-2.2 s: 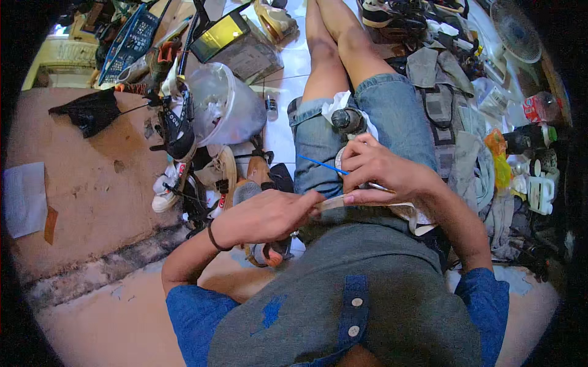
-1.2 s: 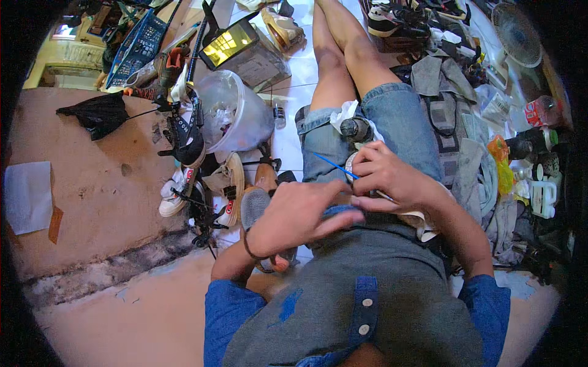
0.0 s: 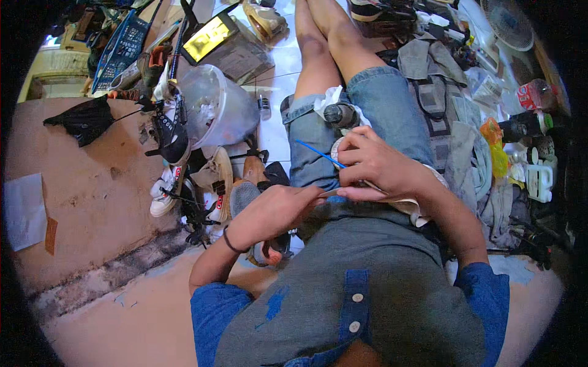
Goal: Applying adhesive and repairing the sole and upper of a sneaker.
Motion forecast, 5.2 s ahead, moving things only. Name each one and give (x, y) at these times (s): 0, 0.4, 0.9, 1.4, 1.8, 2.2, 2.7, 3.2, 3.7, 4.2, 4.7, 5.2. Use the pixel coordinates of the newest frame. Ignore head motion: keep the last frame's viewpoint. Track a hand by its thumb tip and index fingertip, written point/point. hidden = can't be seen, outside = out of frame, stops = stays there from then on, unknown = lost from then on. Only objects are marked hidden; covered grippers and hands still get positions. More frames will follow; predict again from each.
thin blue paintbrush: (338, 164) (342, 153) (341, 157) (343, 159) (346, 158) (345, 158) (342, 162) (344, 172) (344, 168) (353, 138) (384, 99) (387, 97)
left hand: (319, 207)/(314, 197) (281, 182)/(287, 174) (306, 210)/(307, 165) (299, 183)/(301, 185) (263, 142)/(273, 153) (277, 165)/(280, 159) (294, 196)/(290, 184) (294, 217)/(294, 211) (253, 153)/(251, 167) (314, 145)/(319, 138) (341, 127)/(348, 131) (333, 133)/(328, 133)
right hand: (344, 194)/(352, 182) (349, 185)/(355, 177) (346, 184)/(355, 179) (348, 188)/(356, 180) (350, 187)/(359, 180) (348, 187)/(359, 182) (348, 191)/(359, 182) (352, 200)/(357, 189) (352, 195)/(361, 187) (351, 158)/(356, 160) (356, 132)/(361, 118) (365, 124)/(367, 123)

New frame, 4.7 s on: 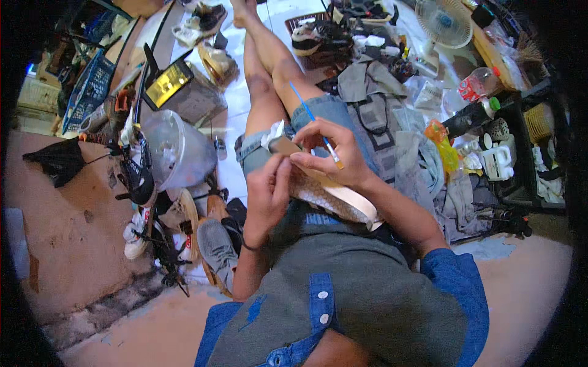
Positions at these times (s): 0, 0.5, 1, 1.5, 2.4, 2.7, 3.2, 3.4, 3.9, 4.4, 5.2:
thin blue paintbrush: (317, 126) (320, 124) (318, 132) (315, 135) (326, 118) (313, 128) (322, 127) (322, 128) (328, 127) (306, 138) (328, 129)
left hand: (282, 157)/(290, 159) (277, 163)/(273, 164) (284, 139)/(284, 132) (258, 132)/(263, 135) (288, 152)/(289, 160) (288, 153)/(290, 161) (312, 170)/(308, 162) (312, 172)/(308, 163) (307, 172)/(307, 164) (289, 158)/(293, 159) (283, 152)/(289, 159)
right hand: (295, 159)/(299, 146) (303, 151)/(305, 149) (302, 148)/(301, 148) (303, 153)/(304, 152) (310, 139)/(313, 139) (300, 151)/(303, 146) (306, 144)/(310, 141) (304, 147)/(316, 147) (317, 127)/(321, 148) (296, 165)/(309, 160) (318, 131)/(318, 147)

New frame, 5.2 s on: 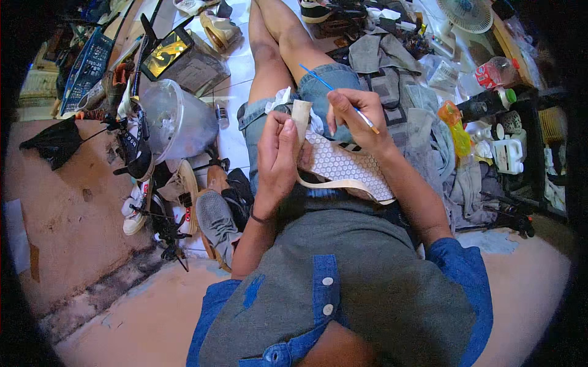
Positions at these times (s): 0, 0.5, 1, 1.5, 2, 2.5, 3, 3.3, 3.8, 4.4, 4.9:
thin blue paintbrush: (339, 97) (353, 90) (341, 94) (351, 89) (340, 96) (349, 93) (339, 96) (344, 93) (342, 94) (351, 87) (345, 95)
left hand: (288, 120)/(295, 128) (294, 121)/(297, 128) (304, 124)/(300, 129) (296, 120)/(299, 129) (302, 122)/(301, 129) (302, 122)/(303, 132) (299, 122)/(301, 133) (303, 125)/(304, 134) (300, 127)/(302, 140) (321, 129)/(315, 117) (259, 142)/(254, 135)
right hand: (328, 98)/(327, 117) (341, 102)/(323, 101) (315, 125)/(316, 118) (322, 104)/(322, 103) (316, 118)/(316, 113) (326, 113)/(329, 112) (315, 121)/(318, 118) (321, 121)/(325, 118) (326, 115)/(328, 116) (339, 100)/(338, 110) (322, 111)/(323, 110)

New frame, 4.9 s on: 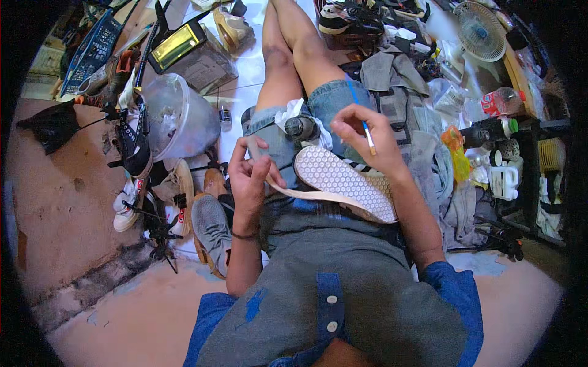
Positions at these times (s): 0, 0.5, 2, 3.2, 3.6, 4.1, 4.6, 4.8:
black sneaker with white stripes and loose sole strip: (345, 182) (350, 187) (322, 196) (325, 196) (332, 203) (326, 195) (324, 193) (326, 187)
thin blue paintbrush: (360, 115) (360, 140) (364, 163) (356, 163) (350, 166) (345, 166) (353, 165) (361, 157)
left hand: (269, 153)/(263, 145) (262, 180)/(256, 175) (197, 199)/(249, 184) (298, 197)/(297, 192) (320, 205)/(320, 195) (296, 213)/(302, 195) (251, 194)/(247, 168) (228, 199)/(227, 171)
right hand: (335, 128)/(335, 127) (341, 161)/(337, 149) (349, 224)/(335, 178) (347, 215)/(328, 174) (343, 214)/(326, 178) (341, 214)/(324, 177) (345, 211)/(327, 176) (352, 206)/(333, 171)

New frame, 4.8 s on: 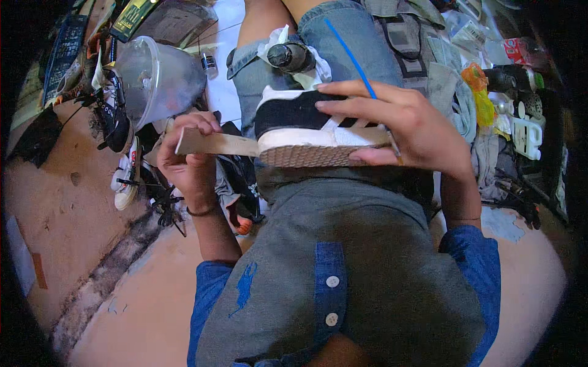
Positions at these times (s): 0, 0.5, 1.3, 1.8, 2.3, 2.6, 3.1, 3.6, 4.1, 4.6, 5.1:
black sneaker with white stripes and loose sole strip: (323, 128) (345, 96) (320, 145) (317, 147) (317, 148) (317, 149) (317, 147) (321, 144) (324, 144) (331, 143) (343, 136)
thin blue paintbrush: (367, 87) (416, 60) (347, 103) (336, 108) (336, 111) (335, 112) (336, 110) (340, 102) (345, 101) (355, 98) (283, 26)
left hand: (199, 160)/(198, 124) (176, 150)/(178, 120) (284, 171)/(295, 144) (277, 172)/(300, 152) (273, 172)/(296, 150) (277, 169)/(299, 148) (289, 164)/(294, 144) (301, 163)/(300, 144) (305, 161)/(307, 135) (301, 162)/(304, 137) (307, 168)/(307, 139)
right hand: (360, 151)/(330, 106) (388, 127)/(360, 66) (349, 162)/(318, 126) (342, 164)/(313, 129) (343, 164)/(312, 129) (341, 164)/(317, 131) (339, 162)/(319, 131) (343, 162)/(308, 123) (343, 163)/(311, 122) (343, 161)/(320, 119) (315, 76)/(279, 50)

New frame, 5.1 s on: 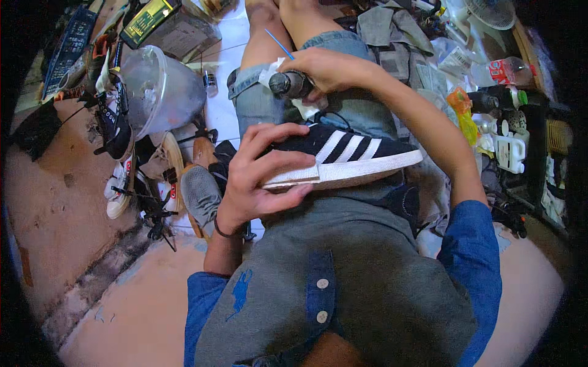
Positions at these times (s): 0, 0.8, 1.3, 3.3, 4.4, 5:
thin blue paintbrush: (286, 51) (327, 18) (334, 18) outside (360, 38) (322, 62)
dark bottle with white tissue: (292, 84) (326, 48) (338, 51) outside (322, 6) (322, 6)
right hand: (311, 101)/(280, 74) (319, 78)/(317, 53) (331, 85)/(323, 52) outside (333, 45)/(321, 49) (317, 56)/(316, 52)

